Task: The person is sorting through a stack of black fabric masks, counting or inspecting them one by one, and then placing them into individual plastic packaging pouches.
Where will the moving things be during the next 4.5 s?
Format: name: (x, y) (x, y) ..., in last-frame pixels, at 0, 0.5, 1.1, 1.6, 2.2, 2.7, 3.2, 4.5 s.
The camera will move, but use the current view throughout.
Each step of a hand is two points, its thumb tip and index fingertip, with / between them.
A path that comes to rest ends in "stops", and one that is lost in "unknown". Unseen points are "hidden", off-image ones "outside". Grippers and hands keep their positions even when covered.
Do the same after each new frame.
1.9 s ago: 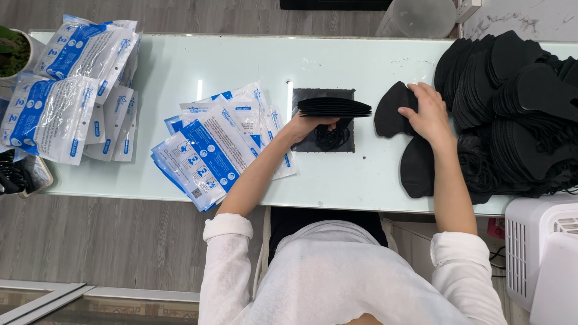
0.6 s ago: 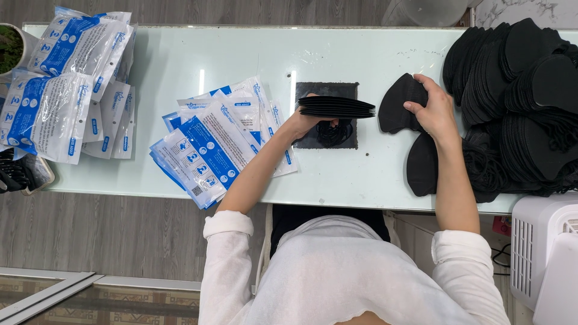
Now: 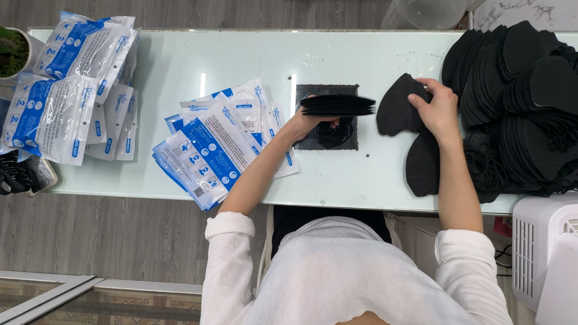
thick stack of black masks: (338, 107) (323, 86) (322, 85) (315, 85) (332, 89) (331, 96) (326, 86) (326, 83)
black fabric mask: (400, 106) (378, 93) (381, 84) (350, 87) hidden hidden hidden hidden
left hand: (344, 114)/(343, 117) (340, 111)/(338, 105) (318, 80)/(341, 97) (319, 87)/(334, 85) (349, 110)/(344, 92) (343, 123)/(352, 108) (336, 107)/(340, 88) (339, 106)/(335, 101)
right hand: (410, 96)/(416, 80) (397, 89)/(401, 84) (407, 81)/(408, 82) (377, 91)/(387, 67) (350, 87)/(370, 59) (364, 64)/(359, 54) (351, 75)/(358, 58) (432, 196)/(418, 150)

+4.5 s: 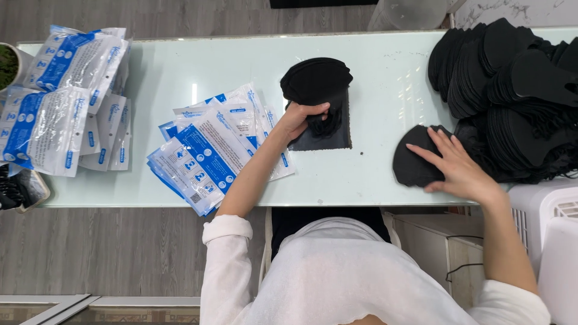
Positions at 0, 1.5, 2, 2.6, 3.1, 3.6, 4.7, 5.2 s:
small pile of black masks: (423, 157) (435, 131) stops
black fabric mask: hidden (390, 97) (323, 90) hidden hidden hidden hidden hidden
black fabric mask: hidden hidden hidden hidden hidden (394, 103) (355, 113) (327, 88)
left hand: (331, 106)/(327, 102) (324, 96)/(324, 87) (283, 78)/(336, 83) (335, 109)/(338, 99) (332, 115)/(334, 99) (331, 113)/(331, 95) (327, 105)/(327, 90) (287, 77)/(339, 94)
right hand: (427, 191)/(410, 146) (411, 70)/(412, 66) (354, 72)/(354, 72) (348, 73)/(349, 76) (345, 77)/(347, 75) (388, 102)/(401, 75) (372, 91)/(370, 82) (347, 63)/(346, 61)

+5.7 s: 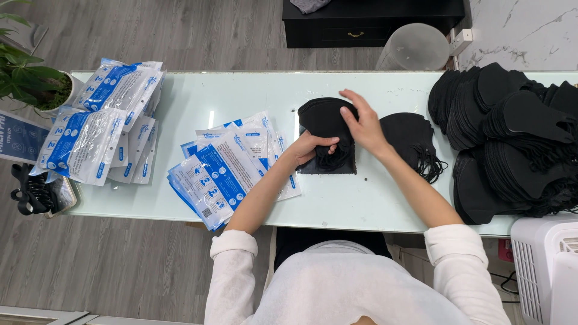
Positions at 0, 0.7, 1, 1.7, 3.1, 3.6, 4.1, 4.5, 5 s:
thick stack of black masks: (326, 121) (330, 121) (329, 119) (318, 115) (330, 121) (329, 120) (317, 114) (325, 117) (329, 121)
black fabric mask: hidden (398, 137) (392, 139) (338, 126) hidden hidden hidden hidden hidden
black fabric mask: hidden hidden hidden hidden (396, 138) (394, 138) (349, 134) (332, 118) hidden
left hand: (338, 142)/(340, 128) (336, 141)/(336, 124) (335, 139)/(335, 121) (313, 110)/(341, 120) (336, 141)/(337, 126) (336, 140)/(337, 125) (322, 113)/(331, 113) (332, 123)/(343, 121) (339, 131)/(342, 122)
right hand: (343, 106)/(340, 91) (401, 138)/(405, 114) (406, 126)/(404, 119) (356, 114)/(355, 107) (396, 139)/(397, 116) (406, 124)/(402, 119) (362, 112)/(361, 104) (345, 100)/(346, 97) (341, 109)/(340, 99)

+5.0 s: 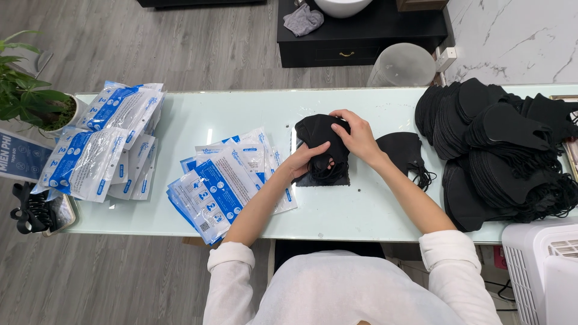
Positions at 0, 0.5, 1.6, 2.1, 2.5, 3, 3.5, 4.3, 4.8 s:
black fabric mask: hidden (390, 152) (390, 152) (386, 154) (327, 138) hidden hidden hidden hidden
left hand: (331, 145)/(333, 136) (329, 146)/(329, 137) (331, 147)/(331, 137) (331, 149)/(330, 138) (322, 135)/(333, 141) (330, 150)/(332, 140) stops
right hand: (332, 124)/(331, 115) (385, 147)/(384, 125) (391, 151)/(396, 132) (396, 140)/(394, 138) (340, 126)/(337, 121) (333, 120)/(335, 111) (331, 126)/(329, 110) (395, 154)/(396, 134) (403, 141)/(402, 138)

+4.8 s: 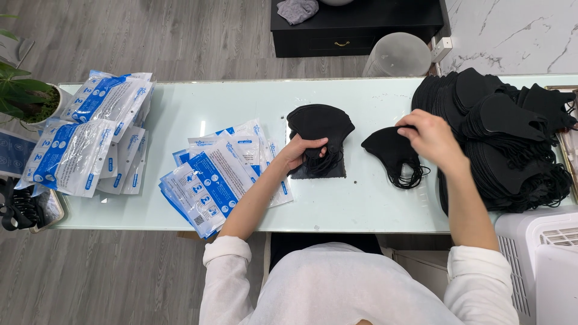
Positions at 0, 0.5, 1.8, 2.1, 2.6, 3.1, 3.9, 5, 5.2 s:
black fabric mask: (388, 145) (334, 129) hidden hidden hidden hidden hidden hidden hidden
black fabric mask: hidden hidden (386, 145) (386, 145) (384, 145) (353, 135) hidden hidden hidden
left hand: (326, 143)/(326, 128) (305, 121)/(325, 124) (326, 146)/(326, 134) (326, 145)/(326, 133) (326, 145)/(326, 130) (324, 134)/(322, 122) (327, 146)/(330, 135) stops
right hand: (399, 131)/(398, 128) (349, 114)/(347, 107) (378, 129)/(378, 106) (387, 145)/(387, 119) (389, 145)/(391, 128) (361, 119)/(358, 113) (318, 117)/(313, 105) (395, 146)/(395, 128) (397, 139)/(397, 132)

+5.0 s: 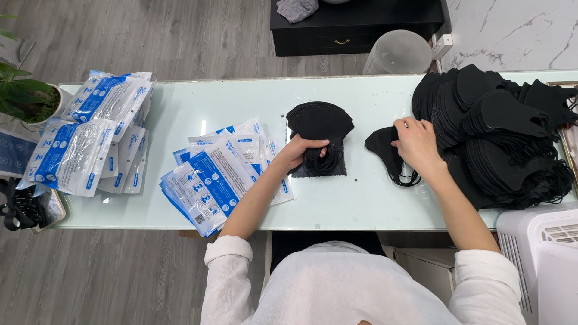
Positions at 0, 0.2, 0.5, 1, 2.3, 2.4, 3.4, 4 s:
black fabric mask: (385, 144) (386, 145) (374, 138) (319, 124) hidden hidden hidden hidden
black fabric mask: hidden hidden hidden hidden (380, 143) (380, 143) (321, 128) hidden
left hand: (328, 144)/(329, 133) (328, 143)/(329, 132) (324, 132)/(325, 124) (329, 139)/(330, 126) (328, 143)/(326, 129) (328, 143)/(326, 129) (293, 112)/(332, 126) (313, 117)/(314, 118)
right hand: (396, 144)/(395, 126) (398, 137)/(398, 130) (383, 118)/(381, 113) (333, 109)/(331, 107) (388, 149)/(387, 125) (390, 147)/(387, 127) (327, 113)/(325, 107) (320, 113)/(347, 88)

